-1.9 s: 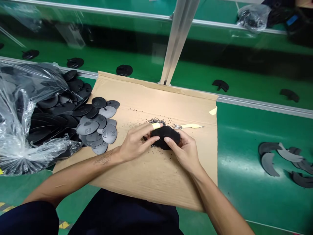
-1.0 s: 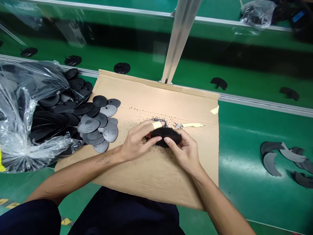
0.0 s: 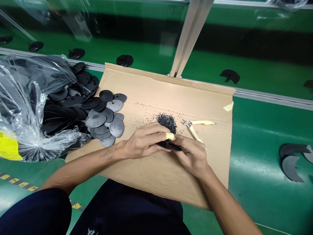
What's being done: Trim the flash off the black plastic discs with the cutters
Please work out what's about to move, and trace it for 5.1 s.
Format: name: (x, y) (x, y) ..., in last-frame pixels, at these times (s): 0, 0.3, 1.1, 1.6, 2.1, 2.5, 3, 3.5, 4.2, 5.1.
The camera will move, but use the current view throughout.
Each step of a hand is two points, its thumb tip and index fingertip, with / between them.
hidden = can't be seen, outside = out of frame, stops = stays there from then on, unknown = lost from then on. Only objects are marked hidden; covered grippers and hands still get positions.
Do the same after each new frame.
yellow-handled cutters: (194, 125) (194, 125) (194, 125) (193, 126) (185, 136) (184, 138) (187, 135) (185, 134) (185, 144) (184, 137)
black plastic disc: (169, 146) (169, 147) (172, 149) (164, 134) (160, 132) (163, 133) (164, 135) (162, 133) (165, 135) (168, 136)
left hand: (170, 145)/(173, 141) (170, 145)/(174, 142) (172, 149)/(173, 143) (168, 135)/(168, 127) (168, 138)/(169, 130) (169, 141)/(169, 132) (169, 142)/(170, 131) (167, 135)/(165, 130) (157, 129)/(168, 128) (162, 135)/(170, 130)
right hand: (172, 143)/(167, 145) (171, 144)/(168, 147) (172, 145)/(167, 147) (187, 134)/(193, 118) (181, 139)/(178, 125) (180, 142)/(177, 129) (181, 138)/(179, 128) (179, 136)/(178, 127) (180, 139)/(179, 133) (182, 131)/(182, 128)

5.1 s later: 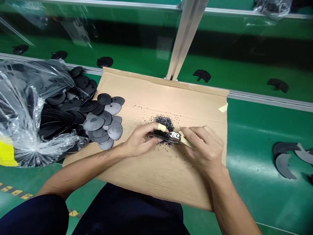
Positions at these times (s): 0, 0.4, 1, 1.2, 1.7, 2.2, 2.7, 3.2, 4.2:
yellow-handled cutters: (181, 138) (182, 139) (184, 128) (189, 126) (196, 126) stops
black plastic disc: (164, 137) (165, 139) (162, 131) (159, 122) (176, 132) (152, 90) (151, 68) (137, 67) (137, 67)
curved black plastic piece: (202, 74) (202, 74) (202, 74) (202, 74) (202, 74) (202, 74) (202, 74) (200, 76) (190, 131)
left hand: (160, 136)/(167, 132) (162, 138)/(169, 133) (162, 132)/(165, 126) (157, 118)/(158, 123) (172, 125)/(179, 131) (151, 85)/(152, 88) (157, 71)/(153, 67) (207, 84)/(206, 76) (109, 100)/(114, 103)
right hand: (180, 132)/(179, 129) (181, 135)/(177, 133) (182, 130)/(182, 123) (183, 128)/(187, 120) (181, 136)/(179, 137) (186, 136)/(180, 132) (185, 136)/(179, 135) (185, 136)/(179, 135) (185, 123)/(190, 119)

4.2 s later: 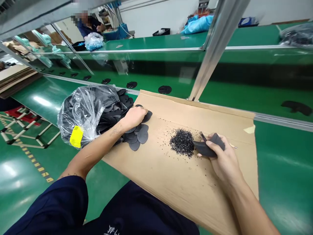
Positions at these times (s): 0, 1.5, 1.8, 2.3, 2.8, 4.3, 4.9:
curved black plastic piece: (209, 146) (193, 150) (194, 151) (193, 151) (187, 155) (184, 151) (184, 154)
black plastic disc: (142, 118) (187, 154) (189, 154) (187, 153) (184, 157) (181, 154) (181, 157)
left hand: (141, 114)/(144, 116) (184, 146)/(190, 139) (185, 146)/(193, 138) (187, 149)/(190, 141) (187, 156)/(190, 146) (188, 153)/(188, 148) (187, 156)/(189, 148)
right hand: (204, 137)/(209, 136) (186, 147)/(185, 145) (188, 147)/(186, 145) (188, 149)/(187, 148) (188, 153)/(184, 152) (186, 154)/(183, 150) (184, 155)/(185, 154)

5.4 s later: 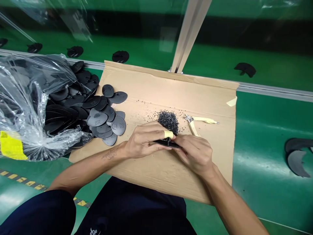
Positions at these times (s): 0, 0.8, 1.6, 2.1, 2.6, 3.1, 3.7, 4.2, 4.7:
yellow-handled cutters: (195, 121) (195, 121) (195, 121) (195, 121) (195, 121) (195, 121) (193, 131) (185, 136) (184, 133)
curved black plastic piece: (169, 144) (170, 145) (169, 145) (169, 149) (165, 151) (165, 137) (162, 130) (165, 132) (167, 133)
black plastic disc: (166, 144) (167, 145) (166, 146) (166, 150) (162, 153) (162, 138) (159, 130) (161, 131) (164, 133)
left hand: (172, 146)/(177, 138) (171, 146)/(178, 139) (169, 141)/(173, 140) (169, 146)/(172, 145) (169, 148)/(170, 147) (169, 143)/(175, 134) (166, 132)/(167, 124) (167, 136)/(168, 128) (165, 132)/(170, 127)
right hand: (171, 143)/(169, 140) (171, 143)/(170, 142) (176, 142)/(170, 142) (174, 146)/(171, 144) (170, 148)/(168, 147) (173, 139)/(173, 136) (190, 133)/(186, 121) (180, 139)/(179, 127) (179, 135)/(179, 124)

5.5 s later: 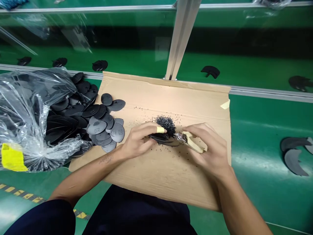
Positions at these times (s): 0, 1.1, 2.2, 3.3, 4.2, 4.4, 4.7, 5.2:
yellow-handled cutters: (189, 140) (184, 138) (195, 124) stops
curved black plastic piece: (164, 138) (165, 141) (173, 145) (147, 65) (123, 58) stops
black plastic disc: (161, 138) (162, 143) (169, 145) (145, 66) (123, 60) stops
curved black plastic piece: (210, 70) (210, 70) (210, 70) (210, 70) (192, 121) (175, 128) (180, 128) (175, 135)
black plastic disc: hidden hidden hidden hidden hidden hidden (105, 106) (138, 104)
left hand: (155, 134)/(167, 131) (162, 143)/(167, 135) (165, 138)/(175, 137) (159, 76)/(157, 81) (184, 115)/(186, 118) (141, 112)/(145, 106) (113, 103)/(110, 93) (132, 103)/(136, 101)
right hand: (183, 139)/(179, 131) (183, 135)/(179, 131) (175, 140)/(174, 138) (176, 140)/(176, 144) (192, 126)/(196, 113) (178, 134)/(174, 126) (179, 131)/(177, 123) (176, 132)/(173, 128)

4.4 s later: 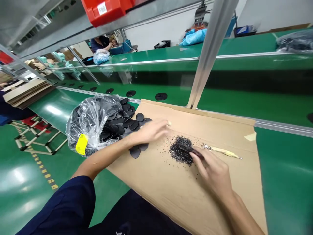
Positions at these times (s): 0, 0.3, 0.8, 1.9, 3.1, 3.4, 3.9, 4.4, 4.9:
curved black plastic piece: (192, 151) (198, 152) (191, 157) (188, 159) (186, 161) stops
black plastic disc: hidden (137, 123) (164, 125) (181, 151) (182, 158) stops
left hand: (164, 132)/(167, 128) (143, 122)/(142, 115) (160, 123)/(162, 123) (175, 145)/(178, 137) (178, 152)/(182, 145) (179, 153)/(185, 144) (179, 155)/(187, 144) (178, 154)/(188, 143) (180, 156)/(186, 143)
right hand: (194, 154)/(191, 147) (195, 152)/(194, 145) (192, 151)/(190, 150) (185, 154)/(186, 153) (182, 158)/(184, 160) (183, 157)/(185, 160) (185, 155)/(188, 163) (185, 156)/(189, 166) (186, 157)/(185, 162)

